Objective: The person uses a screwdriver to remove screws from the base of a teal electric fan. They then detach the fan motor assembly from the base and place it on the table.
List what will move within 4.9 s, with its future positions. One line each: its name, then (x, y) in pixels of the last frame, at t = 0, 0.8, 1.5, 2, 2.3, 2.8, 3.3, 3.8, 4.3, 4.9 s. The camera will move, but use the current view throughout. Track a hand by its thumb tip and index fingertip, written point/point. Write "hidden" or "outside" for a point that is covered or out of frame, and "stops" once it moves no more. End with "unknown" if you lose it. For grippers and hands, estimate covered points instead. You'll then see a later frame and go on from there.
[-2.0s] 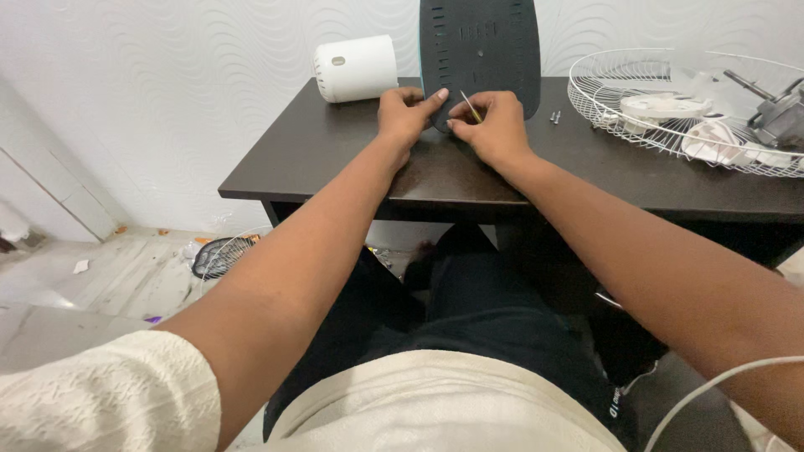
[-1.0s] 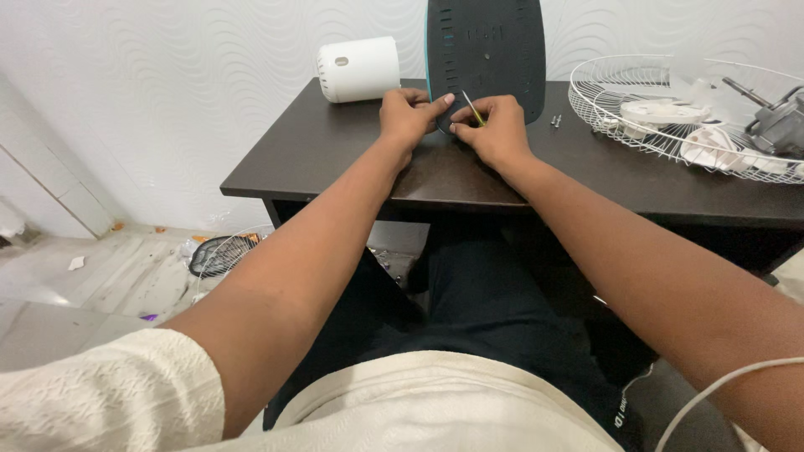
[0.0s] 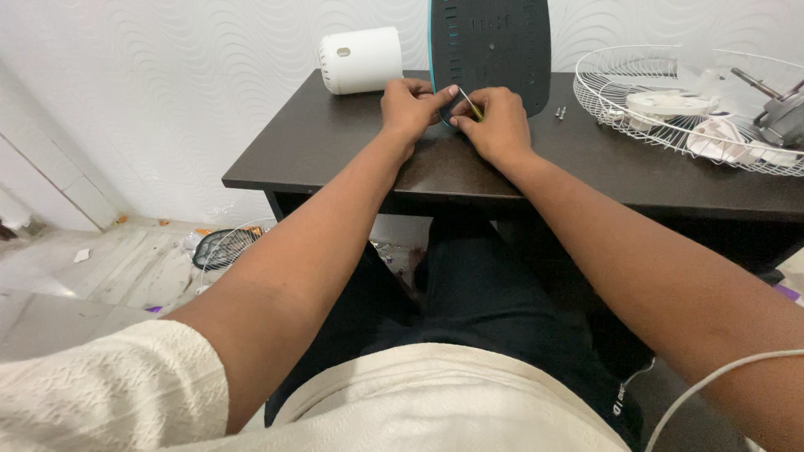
yellow-handled screwdriver: (474, 107) (470, 107) (476, 107) (492, 113) (493, 118) (488, 119) (481, 121) (490, 119) stops
right hand: (453, 121)/(458, 115) (454, 121)/(461, 115) (478, 117)/(483, 110) (482, 122)/(487, 111) (483, 119)/(484, 111) (478, 119)/(480, 111) (475, 125)/(492, 107) (476, 107)/(485, 116) stops

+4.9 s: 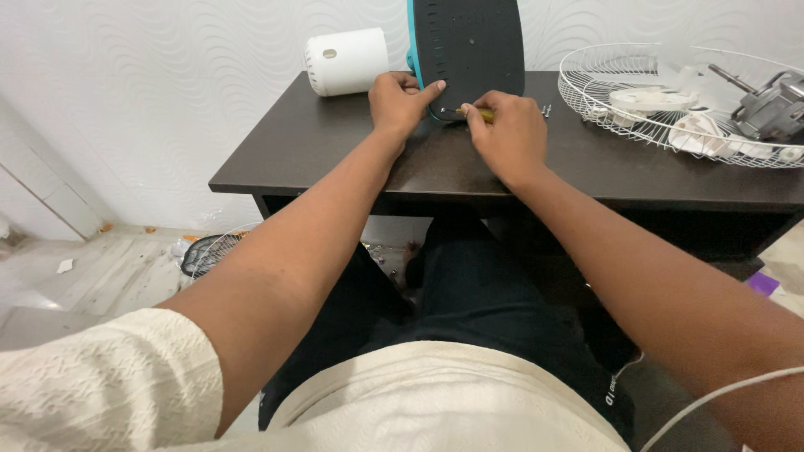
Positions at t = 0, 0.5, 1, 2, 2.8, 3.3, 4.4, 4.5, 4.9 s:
teal fan body with black base plate: (465, 53) (454, 49) (448, 48) (454, 42) (450, 43) (450, 46) (455, 49) stops
yellow-handled screwdriver: (477, 113) (458, 100) (452, 98) (456, 99) (451, 105) (455, 106) (454, 112) (452, 112) (463, 105)
right hand: (465, 106)/(476, 111) (461, 103)/(487, 94) (458, 92)/(477, 82) (462, 108)/(465, 79) (454, 113)/(471, 102) (461, 114)/(464, 100) (452, 104)/(462, 121) (455, 112)/(467, 123) (463, 112)/(464, 103)

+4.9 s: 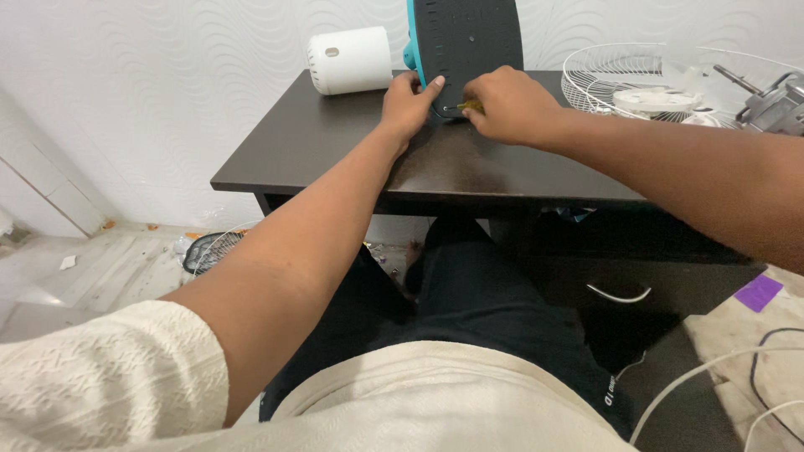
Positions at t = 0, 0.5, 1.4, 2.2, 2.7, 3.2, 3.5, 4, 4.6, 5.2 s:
teal fan body with black base plate: (464, 50) (462, 51) (461, 46) (455, 52) (450, 57) (449, 58) (449, 56) (449, 53) (451, 59) (449, 65)
yellow-handled screwdriver: (469, 105) (455, 108) (448, 111) (542, 126) (557, 104) (547, 96) (547, 97) (527, 92) (515, 96) (510, 98)
left hand: (441, 81)/(431, 90) (443, 83)/(425, 107) (439, 86)/(422, 110) (408, 75)/(396, 83) (415, 82)/(390, 72) (409, 84)/(390, 74) (408, 84)/(389, 75) (418, 75)/(389, 74) (435, 75)/(416, 77) (443, 86)/(423, 83)
right hand: (469, 113)/(470, 104) (463, 118)/(474, 112) (453, 110)/(460, 110) (530, 143)/(550, 128) (551, 112)/(566, 113) (548, 113)/(564, 112) (553, 112)/(564, 109) (506, 113)/(515, 113) (501, 112)/(503, 105) (493, 115)/(498, 108)

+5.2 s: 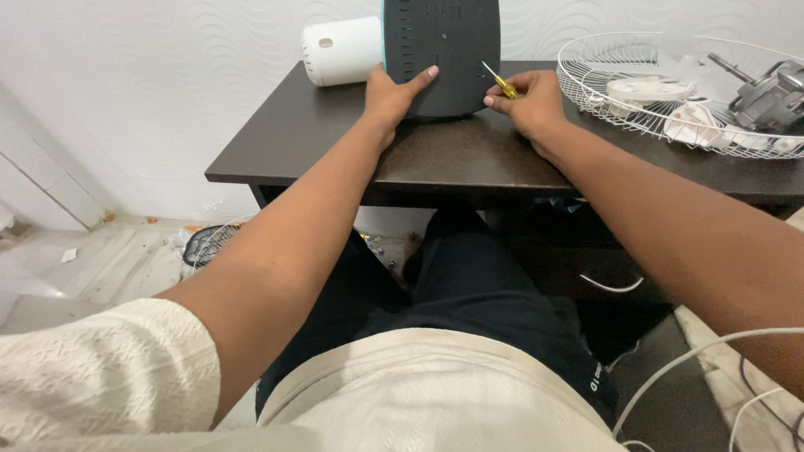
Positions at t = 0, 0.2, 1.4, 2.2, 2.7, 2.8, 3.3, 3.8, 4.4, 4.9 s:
teal fan body with black base plate: (441, 51) (442, 49) (443, 38) stops
yellow-handled screwdriver: (504, 84) (507, 82) (503, 83) (504, 84) (504, 77) (510, 73) (508, 77) (505, 82) (507, 82) (526, 93)
left hand: (435, 73)/(415, 70) (437, 70)/(417, 68) (437, 70)/(418, 65) (438, 69)/(418, 63) (437, 70)/(413, 65) (437, 71)/(415, 64) (438, 70)/(414, 63) (439, 70)/(418, 62) (438, 70)/(393, 56) (491, 110)/(492, 79)
right hand: (487, 102)/(492, 95) (489, 101)/(495, 96) (491, 104)/(494, 94) (491, 104)/(496, 94) (496, 95)/(499, 87) (499, 94)/(503, 86) (497, 99)/(498, 91) (493, 103)/(497, 94) (489, 100)/(501, 85) (538, 96)/(531, 95)

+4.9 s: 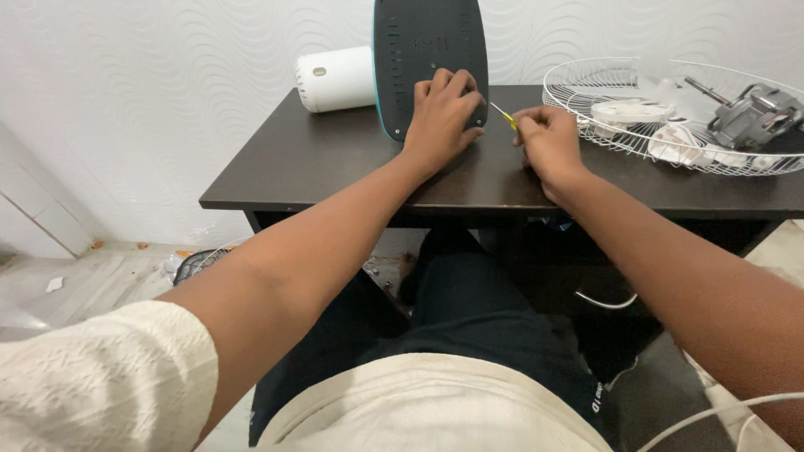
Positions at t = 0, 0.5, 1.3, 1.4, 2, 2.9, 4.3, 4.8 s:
yellow-handled screwdriver: (510, 119) (516, 118) (510, 124) (502, 124) (500, 112) (499, 106) (499, 113) (505, 109)
left hand: (477, 135)/(478, 106) (476, 135)/(474, 110) (473, 129)/(471, 117) (475, 130)/(472, 120) (472, 131)/(471, 116) (389, 72)/(340, 67) (422, 80)/(407, 84) (424, 80)/(407, 86)
right hand: (521, 122)/(515, 122) (510, 116)/(510, 111) (499, 120)/(501, 116) (503, 115)/(509, 117) (495, 113)/(513, 111) (495, 115)/(506, 101) (500, 117)/(520, 110) (506, 122)/(516, 105)

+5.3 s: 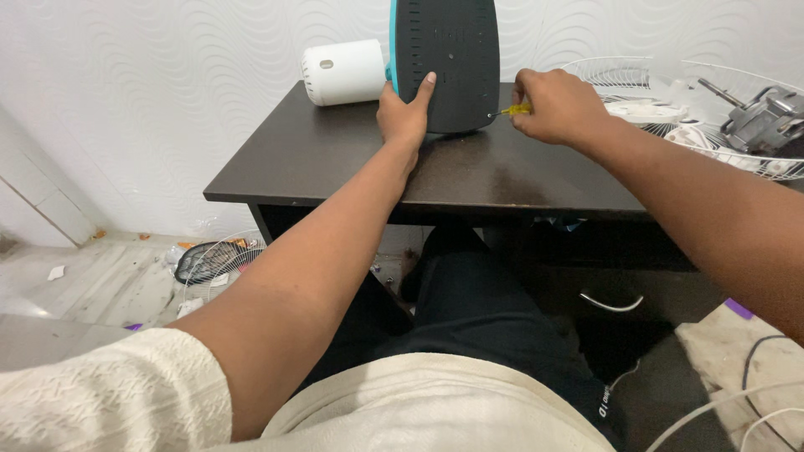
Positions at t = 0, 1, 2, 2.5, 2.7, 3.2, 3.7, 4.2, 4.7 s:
yellow-handled screwdriver: (515, 109) (513, 111) (511, 109) (512, 115) (512, 109) (513, 114) (502, 116) stops
left hand: (432, 79)/(417, 87) (432, 79)/(417, 88) (445, 101)/(421, 101) stops
right hand: (519, 122)/(525, 105) (518, 125)/(522, 105) (513, 118)/(512, 107) (511, 128)/(519, 108) (511, 118)/(513, 108) (518, 124)/(518, 108) (506, 119)/(526, 117) (502, 121)/(528, 118) (516, 121)/(521, 107)

